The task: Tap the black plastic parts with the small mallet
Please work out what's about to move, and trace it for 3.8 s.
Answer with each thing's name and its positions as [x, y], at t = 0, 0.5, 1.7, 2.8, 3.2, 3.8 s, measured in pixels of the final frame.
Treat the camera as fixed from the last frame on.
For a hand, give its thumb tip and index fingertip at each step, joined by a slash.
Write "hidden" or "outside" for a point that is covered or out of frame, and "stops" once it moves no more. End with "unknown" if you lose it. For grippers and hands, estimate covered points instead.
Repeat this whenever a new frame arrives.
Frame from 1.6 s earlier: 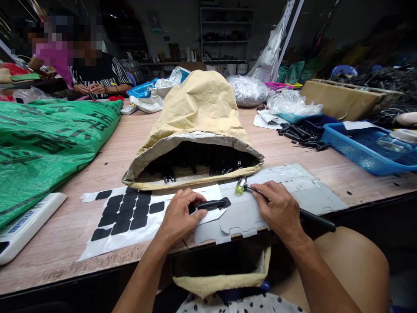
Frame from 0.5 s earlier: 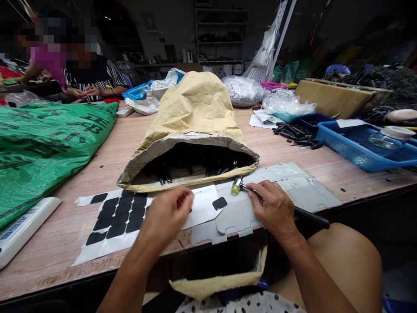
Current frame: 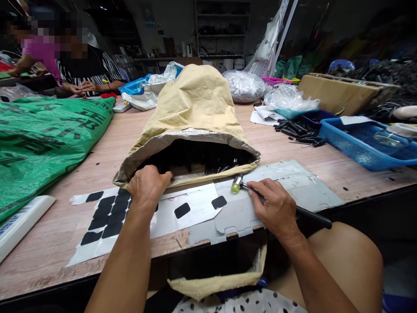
small mallet with yellow-green tip: [276, 203] [276, 202] [247, 215] [268, 200] stops
left hand: [171, 172]/[164, 177] [202, 206]/[202, 201] [202, 208]/[203, 203] [201, 202]/[204, 203] [199, 199]/[202, 208] [199, 199]/[199, 210]
right hand: [253, 191]/[248, 184] [253, 190]/[248, 184] [234, 206]/[219, 196] [247, 194]/[240, 187] [247, 194]/[240, 187] [240, 198]/[237, 186]

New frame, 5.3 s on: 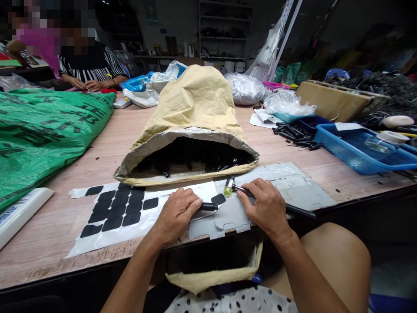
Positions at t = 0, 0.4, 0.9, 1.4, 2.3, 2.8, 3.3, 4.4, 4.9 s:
small mallet with yellow-green tip: [267, 200] [267, 199] [267, 200] [267, 200] [258, 205] [241, 214] [257, 205] [262, 198] [263, 198]
black plastic part: [205, 206] [232, 263] hidden hidden hidden hidden hidden hidden hidden
left hand: [203, 199]/[194, 215] [227, 263]/[233, 265] [216, 270]/[220, 269] [167, 170]/[156, 175] [203, 204]/[203, 200] [203, 204]/[202, 203] [201, 205]/[201, 199] [203, 199]/[205, 200] [197, 192]/[191, 210]
right hand: [242, 191]/[243, 189] [243, 191]/[243, 189] [243, 192]/[243, 189] [243, 192]/[243, 189] [240, 192]/[232, 184] [225, 204]/[208, 193] [238, 193]/[228, 182] [240, 191]/[235, 186] [240, 191]/[235, 185]

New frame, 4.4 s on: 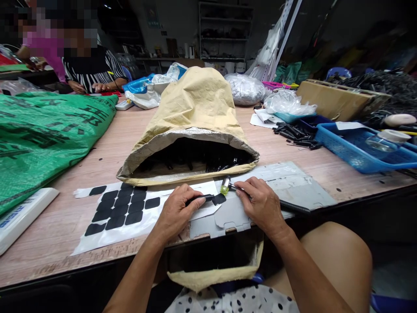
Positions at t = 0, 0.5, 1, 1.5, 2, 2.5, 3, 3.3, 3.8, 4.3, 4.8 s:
small mallet with yellow-green tip: [262, 197] [263, 197] [263, 197] [263, 197] [263, 197] [262, 197] [263, 198] [247, 204] [246, 209] [262, 205] [260, 205]
black plastic part: [201, 198] [201, 198] [218, 258] hidden hidden hidden hidden hidden hidden hidden hidden
left hand: [204, 198]/[206, 199] [198, 191]/[192, 209] [213, 257]/[214, 265] [203, 189]/[204, 196] [168, 165]/[163, 169] [194, 206]/[197, 202] [203, 203]/[203, 199] [203, 203]/[203, 199] [202, 204]/[203, 199] [202, 200]/[204, 195] [199, 195]/[203, 197]
right hand: [241, 191]/[236, 185] [240, 190]/[236, 185] [241, 190]/[236, 185] [240, 190]/[236, 185] [240, 190]/[236, 185] [240, 190]/[236, 186] [241, 189]/[235, 185] [229, 195]/[217, 184] [228, 199]/[213, 189] [241, 190]/[233, 183] [239, 195]/[232, 188]

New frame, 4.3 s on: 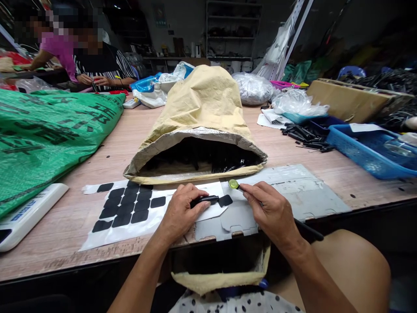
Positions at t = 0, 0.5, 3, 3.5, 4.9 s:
small mallet with yellow-green tip: [272, 209] [269, 209] [269, 207] [268, 207] [260, 197]
left hand: [208, 202]/[210, 196] [205, 196]/[209, 198] [191, 111]/[177, 113] [184, 124]/[177, 126] [186, 123]/[176, 126]
right hand: [249, 193]/[240, 185] [246, 197]/[239, 190] [245, 194]/[240, 187] [246, 191]/[239, 184] [234, 138]/[232, 133]

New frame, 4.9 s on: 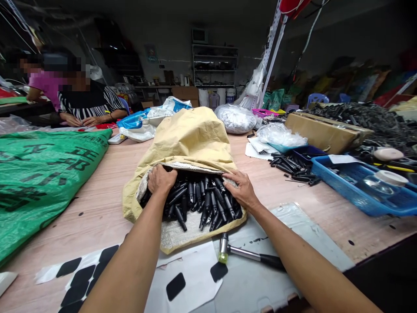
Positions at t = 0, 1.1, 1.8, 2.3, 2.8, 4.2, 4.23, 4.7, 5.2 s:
left hand: [174, 167]/[165, 168] [148, 190]/[122, 194] [148, 184]/[147, 192] [143, 187]/[138, 195] [143, 188]/[138, 196] [145, 168]/[145, 179] [145, 166]/[145, 177] [157, 172]/[152, 176] [137, 171]/[132, 175]
right hand: [225, 182]/[222, 176] [230, 181]/[227, 174] [222, 179]/[221, 171] [223, 180]/[222, 173] [224, 181]/[222, 173] [207, 154]/[206, 156] [206, 154]/[205, 156] [206, 158]/[206, 160] [235, 174]/[236, 165]

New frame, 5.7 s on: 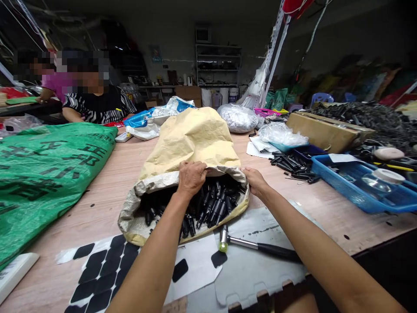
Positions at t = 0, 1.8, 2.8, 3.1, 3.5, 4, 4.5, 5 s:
small mallet with yellow-green tip: [261, 248] [261, 248] [261, 248] [261, 248] [261, 248] [263, 250] [264, 262] [247, 289]
black plastic part: [174, 245] [174, 245] [172, 251] [184, 242] [185, 249] [201, 258] [202, 260] [197, 264]
left hand: [209, 170]/[207, 174] [152, 233]/[137, 243] [169, 258]/[171, 248] [185, 244]/[190, 233] [185, 254]/[192, 243] [202, 262]/[207, 254] [200, 266]/[201, 260] [198, 269]/[198, 264]
right hand: [235, 166]/[235, 172] [240, 211]/[243, 212] unknown

